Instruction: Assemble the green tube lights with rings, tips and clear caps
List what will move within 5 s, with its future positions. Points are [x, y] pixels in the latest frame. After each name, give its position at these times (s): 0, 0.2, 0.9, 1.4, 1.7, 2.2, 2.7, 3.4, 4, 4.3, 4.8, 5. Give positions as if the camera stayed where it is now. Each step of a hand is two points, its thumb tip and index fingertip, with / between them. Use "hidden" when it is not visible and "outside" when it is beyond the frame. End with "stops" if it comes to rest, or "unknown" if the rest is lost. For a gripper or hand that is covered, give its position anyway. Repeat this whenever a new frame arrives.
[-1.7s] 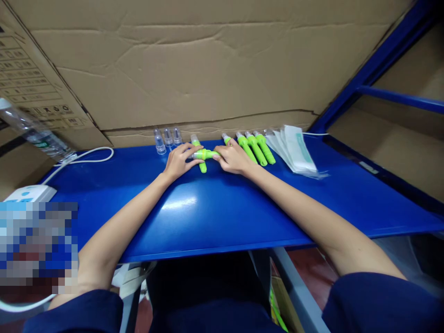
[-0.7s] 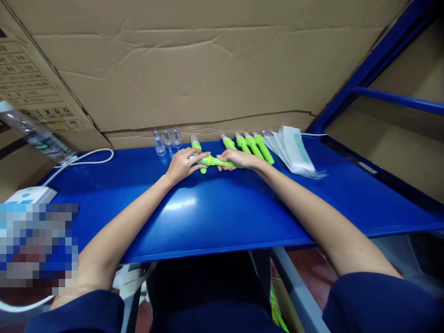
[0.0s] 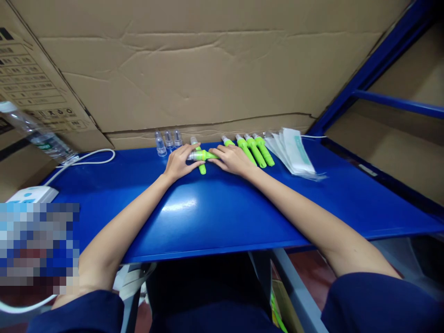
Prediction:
green tube light: [230, 144] [230, 144] [230, 144] [230, 144] [230, 144] [230, 144] [230, 144] [230, 144] [230, 144] [230, 144] [234, 152] [235, 152]
clear plastic cap: [161, 147] [161, 147] [161, 147] [161, 147] [161, 147] [161, 147] [161, 147] [161, 147] [161, 147] [161, 147] [167, 151] [170, 153]
left hand: [204, 162]/[200, 145] [204, 162]/[201, 150] [201, 155]/[189, 134] [195, 150]/[190, 134] [194, 150]/[193, 137] [193, 155]/[199, 146] [200, 160]/[205, 158] [204, 162]/[206, 159] [204, 161]/[207, 158] [204, 161]/[208, 157] [178, 149]/[173, 130] [175, 151]/[158, 130]
right hand: [208, 160]/[208, 151] [210, 158]/[208, 151] [213, 150]/[211, 150] [205, 159]/[212, 150] [205, 154]/[211, 158] [208, 153]/[211, 160] [215, 154]/[218, 150] [214, 155]/[215, 154] [213, 157]/[211, 152] [214, 154]/[213, 150] [226, 151]/[227, 142] [225, 153]/[228, 142]

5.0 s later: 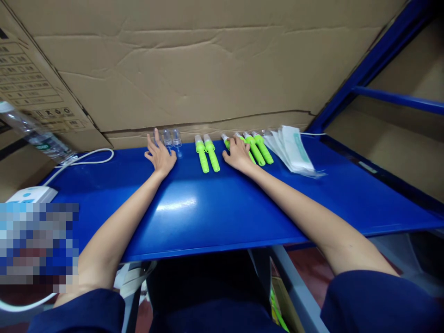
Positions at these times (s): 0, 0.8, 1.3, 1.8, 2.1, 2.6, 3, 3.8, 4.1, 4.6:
clear plastic cap: [168, 152] [178, 159] [183, 154] stops
left hand: [173, 150]/[156, 129] [180, 146]/[173, 134] [185, 144]/[178, 136] [185, 145]/[182, 142] stops
right hand: [224, 151]/[226, 140] [224, 152]/[226, 141] [225, 152]/[228, 141] [226, 151]/[228, 139] [223, 152]/[223, 141] [222, 153]/[223, 141] [222, 153]/[225, 146] [222, 152]/[225, 146] [222, 153]/[225, 144] [221, 154]/[218, 146]

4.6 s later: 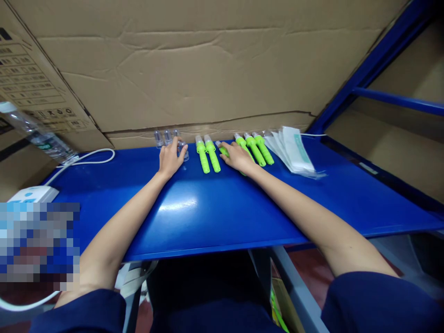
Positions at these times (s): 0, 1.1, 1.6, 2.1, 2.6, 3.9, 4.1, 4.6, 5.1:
green tube light: [230, 157] [228, 152] [212, 163] [214, 152] [214, 154] [204, 147] [205, 147] [206, 149] [205, 153]
clear plastic cap: [184, 153] [184, 151] [186, 147] [194, 153] [198, 154] [184, 150] [185, 150] [188, 152] [188, 155]
left hand: [188, 145]/[183, 142] [182, 141]/[181, 139] [180, 137]/[179, 139] [197, 154]/[197, 148] [203, 160]/[203, 147] [193, 154]/[190, 143] [194, 155]/[190, 143] [196, 158]/[192, 144] [198, 158]/[190, 149]
right hand: [222, 155]/[219, 146] [219, 149]/[217, 138] [204, 164]/[199, 152] [208, 154]/[211, 147] [209, 156]/[205, 147] [218, 146]/[218, 140] [220, 147]/[217, 143] [222, 143]/[220, 150] [217, 143]/[217, 147]

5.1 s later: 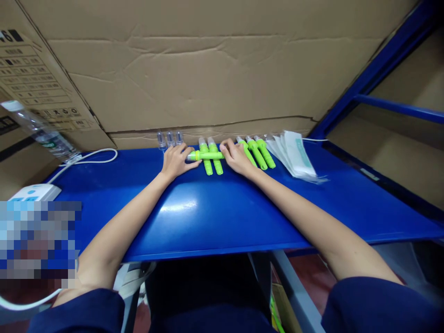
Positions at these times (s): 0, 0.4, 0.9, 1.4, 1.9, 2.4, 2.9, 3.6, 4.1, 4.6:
left hand: [200, 160]/[193, 151] [195, 157]/[186, 151] [200, 161]/[189, 152] [196, 159]/[185, 154] [194, 161]/[182, 157] [194, 160]/[183, 158] [194, 156]/[185, 158] stops
right hand: [220, 145]/[219, 149] [215, 155]/[215, 147] [219, 153]/[217, 153] [214, 153]/[213, 147] [216, 156]/[215, 152] [217, 154]/[217, 157] [213, 152]/[216, 155] [213, 160]/[216, 157] [212, 160]/[217, 162] [210, 160]/[217, 164]

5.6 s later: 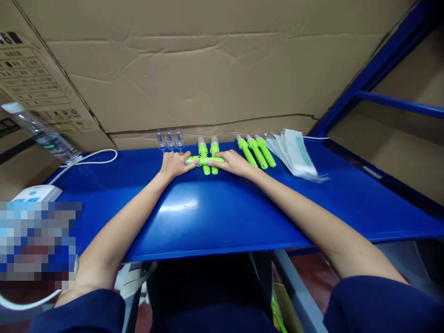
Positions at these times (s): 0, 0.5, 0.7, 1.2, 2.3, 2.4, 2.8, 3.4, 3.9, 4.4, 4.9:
green tube light: [207, 161] [206, 162] [206, 159] [212, 150] hidden hidden [227, 157] stops
clear plastic cap: hidden hidden hidden [197, 149] hidden hidden [223, 142] stops
left hand: [196, 160]/[187, 158] [197, 161]/[188, 158] [199, 159]/[190, 155] [202, 158]/[195, 139] [196, 153]/[191, 140] [196, 153]/[192, 141] [196, 153]/[191, 144] [195, 154]/[191, 146] [183, 149]/[177, 137] [166, 146]/[156, 136] [172, 147]/[161, 134]
right hand: [206, 161]/[216, 167] [208, 161]/[221, 168] [209, 159]/[221, 165] [216, 148]/[225, 157] unknown

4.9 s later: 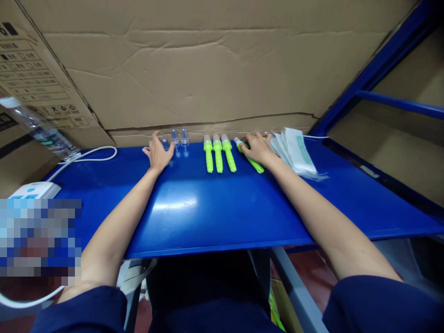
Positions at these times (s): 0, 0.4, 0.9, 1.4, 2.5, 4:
green tube light: [250, 155] [249, 156] [246, 152] [229, 156] [219, 160] [205, 148]
clear plastic cap: [165, 142] [171, 147] [173, 148] [179, 141] hidden [187, 152]
left hand: [172, 144]/[161, 132] [175, 147]/[171, 137] [178, 149]/[171, 139] [185, 137]/[174, 134] [209, 165]/[208, 151] [197, 158]/[193, 142]
right hand: [241, 144]/[241, 142] [236, 152]/[240, 142] [237, 146]/[242, 138] [220, 154]/[219, 143] [209, 162]/[208, 148] [227, 142]/[225, 152]

